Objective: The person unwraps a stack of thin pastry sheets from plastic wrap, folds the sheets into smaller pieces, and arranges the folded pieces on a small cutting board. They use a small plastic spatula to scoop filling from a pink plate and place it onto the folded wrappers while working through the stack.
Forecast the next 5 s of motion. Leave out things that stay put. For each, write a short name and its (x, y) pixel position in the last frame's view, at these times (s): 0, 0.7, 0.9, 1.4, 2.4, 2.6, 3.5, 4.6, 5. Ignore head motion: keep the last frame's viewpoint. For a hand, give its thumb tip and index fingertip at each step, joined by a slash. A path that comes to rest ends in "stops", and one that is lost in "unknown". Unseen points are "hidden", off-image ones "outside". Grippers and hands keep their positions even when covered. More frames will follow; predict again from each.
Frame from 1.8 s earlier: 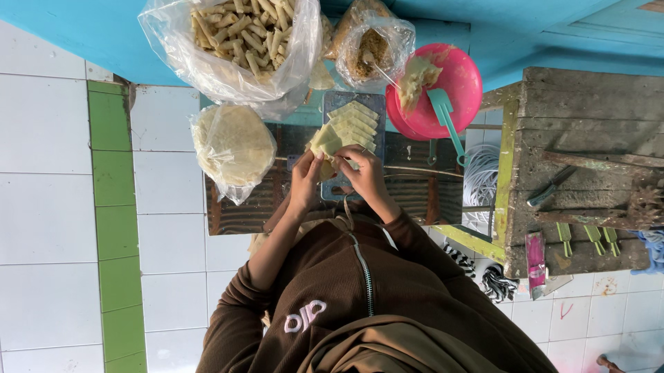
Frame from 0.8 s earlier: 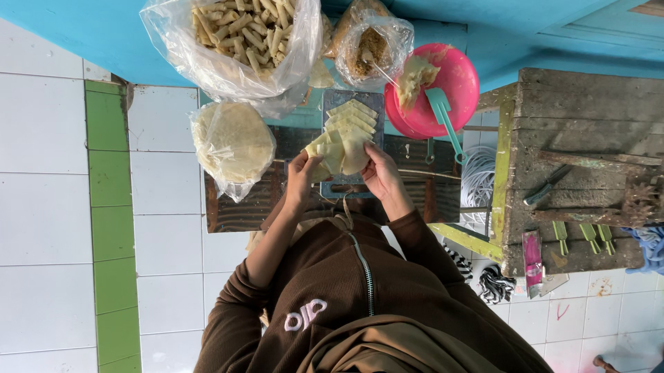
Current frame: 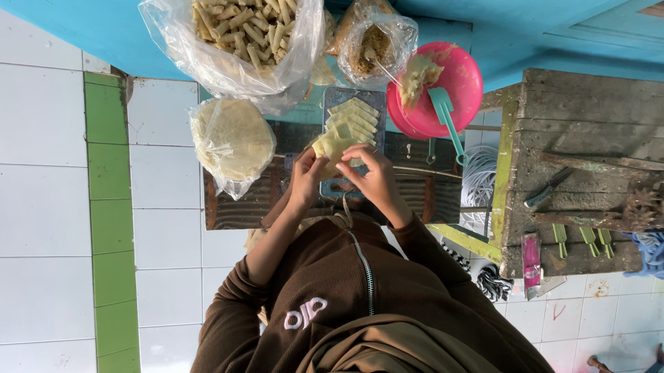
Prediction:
stack of pastry wedges: (329, 146) (326, 140) (325, 141) (322, 141) (303, 140) (302, 139) (326, 141) (325, 146) (319, 146)
thin pastry sheet: (340, 147) (336, 146) (340, 151) (360, 155) (350, 150) (349, 149) hidden hidden hidden
left hand: (324, 156)/(332, 151) (329, 159)/(329, 151) (321, 157)/(327, 146) (326, 154)/(322, 141) (306, 149)/(304, 140) (305, 149)/(302, 139) (306, 150)/(323, 148) (317, 160)/(328, 154) (305, 156)/(317, 151)
right hand: (343, 164)/(347, 156) (341, 155)/(343, 149) (350, 152)/(347, 148) (388, 136)/(378, 131) (344, 160)/(339, 149) (342, 159)/(338, 149) (330, 160)/(334, 150) (359, 145)/(359, 141) (393, 139)/(390, 137)

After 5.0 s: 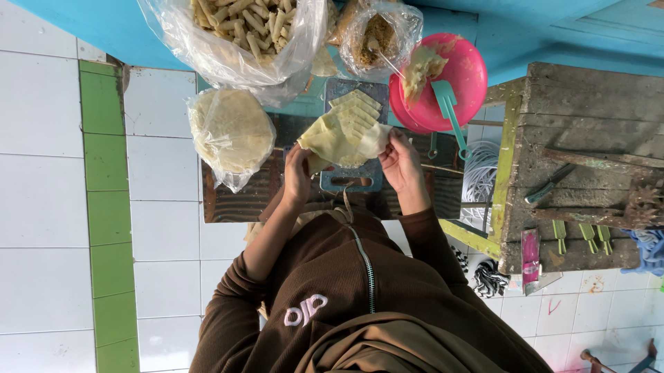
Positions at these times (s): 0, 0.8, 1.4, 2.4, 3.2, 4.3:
stack of pastry wedges: (320, 139) (301, 133) (302, 132) (303, 133) (304, 134) (320, 141)
thin pastry sheet: (361, 146) (351, 152) (350, 150) (346, 155) (347, 152) hidden
left hand: (306, 149)/(318, 144) (287, 147)/(297, 138) (287, 145)/(299, 136) (291, 146)/(299, 142) (292, 145)/(302, 142) (322, 150)/(324, 139)
right hand: (395, 133)/(392, 130) (342, 161)/(341, 156) (339, 164)/(340, 160) (364, 155)/(368, 151) (344, 168)/(351, 160) (348, 145)/(347, 140)

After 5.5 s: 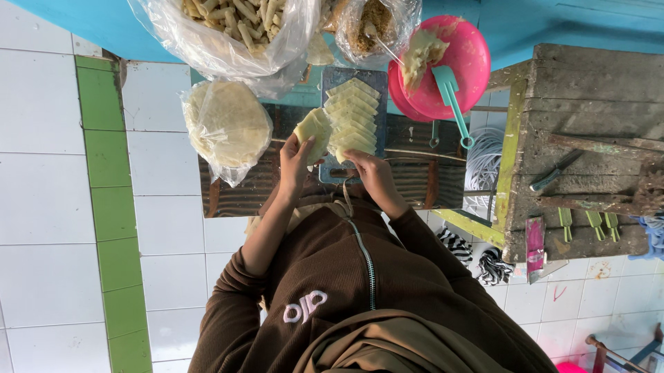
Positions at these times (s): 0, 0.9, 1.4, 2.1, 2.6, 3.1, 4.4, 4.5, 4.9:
stack of pastry wedges: (313, 133) (317, 134) (332, 138) (334, 140) (337, 148) (339, 148) (320, 155) (311, 150) (304, 138)
thin pastry sheet: hidden hidden hidden (371, 129) (350, 144) (351, 143) (346, 152) stops
left hand: (311, 138)/(314, 131) (289, 130)/(316, 128) (302, 133)/(331, 140) (331, 149)/(332, 141) (341, 157)/(341, 147) (339, 153)/(341, 149) (325, 167)/(317, 157) (314, 160)/(309, 150) (307, 142)/(303, 133)
right hand: (351, 160)/(346, 150) (349, 157)/(346, 150) (335, 162)/(336, 154) (378, 134)/(380, 127) (353, 146)/(359, 124) (357, 144)/(364, 135) (354, 158)/(359, 157) stops

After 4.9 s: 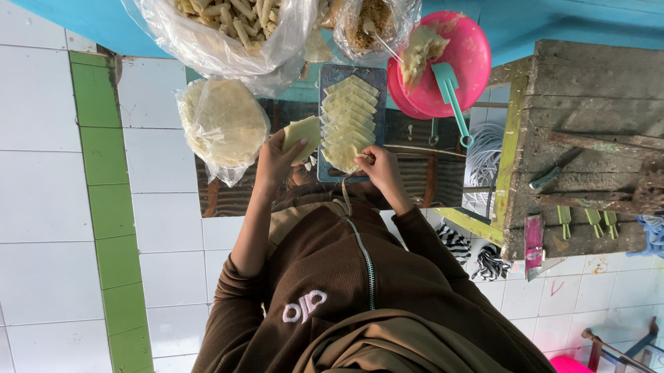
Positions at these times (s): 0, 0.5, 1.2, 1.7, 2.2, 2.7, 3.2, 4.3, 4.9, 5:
stack of pastry wedges: (302, 137) (306, 110) (295, 92) (291, 99) stops
teal plastic spatula: (448, 90) (448, 90) (448, 90) (447, 89) (440, 104) (431, 111) (430, 96) (434, 100) (377, 146) (373, 147)
left hand: (305, 141)/(301, 132) (303, 121)/(297, 109) (315, 119)/(298, 90) (343, 146)/(339, 125) (398, 101)/(402, 92) (402, 107)/(407, 89) (407, 102)/(413, 92) (374, 119)/(374, 103) (347, 168)/(339, 125) (347, 167)/(337, 124)
right hand: (355, 158)/(361, 156) (356, 159)/(366, 154) (405, 130)/(414, 127) (445, 108)/(458, 100) (447, 124)/(454, 115) (453, 130)/(446, 118) (447, 118)/(446, 104) (444, 123)/(449, 108) (400, 147)/(392, 142) (396, 146)/(390, 139)

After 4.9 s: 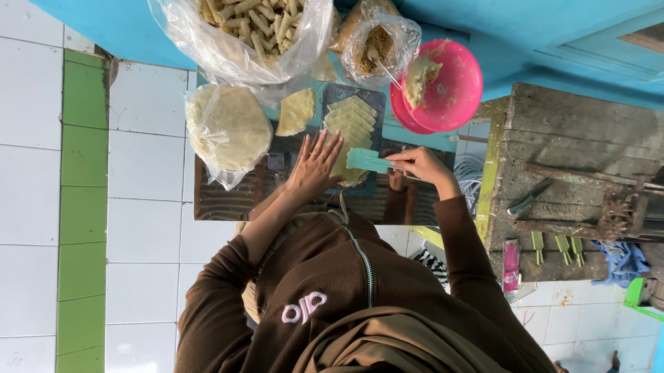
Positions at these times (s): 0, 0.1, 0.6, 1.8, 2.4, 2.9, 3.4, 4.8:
teal plastic spatula: (373, 162) (369, 162) (386, 146) (367, 130) (368, 122) (369, 121) (373, 120) (371, 133)
left hand: (344, 181)/(339, 139) (343, 180)/(337, 138) (344, 179)/(337, 140) (346, 177)/(335, 138) (349, 168)/(339, 133) (337, 143)/(336, 115) (338, 142)/(336, 114) (346, 156)/(335, 116)
right hand: (394, 165)/(387, 159) (390, 164)/(385, 157) (408, 153)/(404, 146) (385, 132)/(386, 128) (385, 122)/(386, 121) (388, 119)/(391, 120) (394, 116)/(396, 114) (393, 137)/(396, 130)

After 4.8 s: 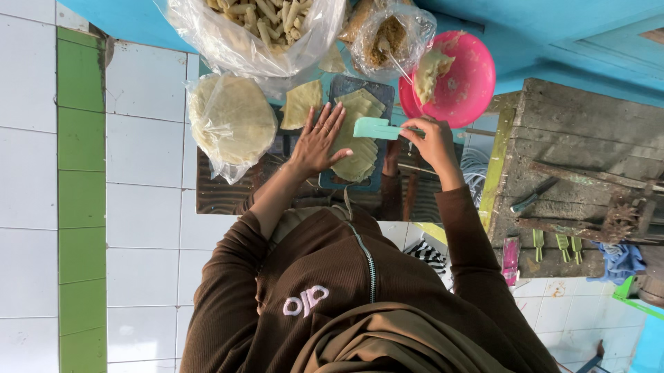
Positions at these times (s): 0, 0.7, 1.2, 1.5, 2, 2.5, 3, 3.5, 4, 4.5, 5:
teal plastic spatula: (380, 130) (393, 149) (373, 143) (374, 129) (375, 116) (379, 112) (442, 108) (447, 111) (445, 112) (436, 110) (425, 105)
pink plastic plate: (453, 79) (453, 79) (453, 79) (453, 79) (453, 79) (453, 79) (453, 79) (453, 79) (449, 92) (447, 94) (437, 101)
left hand: (353, 152)/(343, 110) (352, 170)/(343, 125) (352, 170)/(339, 123) (352, 170)/(338, 123) (354, 151)/(345, 115) (345, 134)/(343, 104) stops
right hand: (401, 134)/(405, 127) (411, 156)/(415, 154) (393, 145)/(395, 142) (393, 136)/(397, 134) (395, 121)/(399, 118) (398, 112)/(402, 112) (458, 124)/(462, 122) (461, 128)/(464, 126) (457, 128)/(461, 126) (451, 125)/(455, 123) (442, 117)/(446, 113)

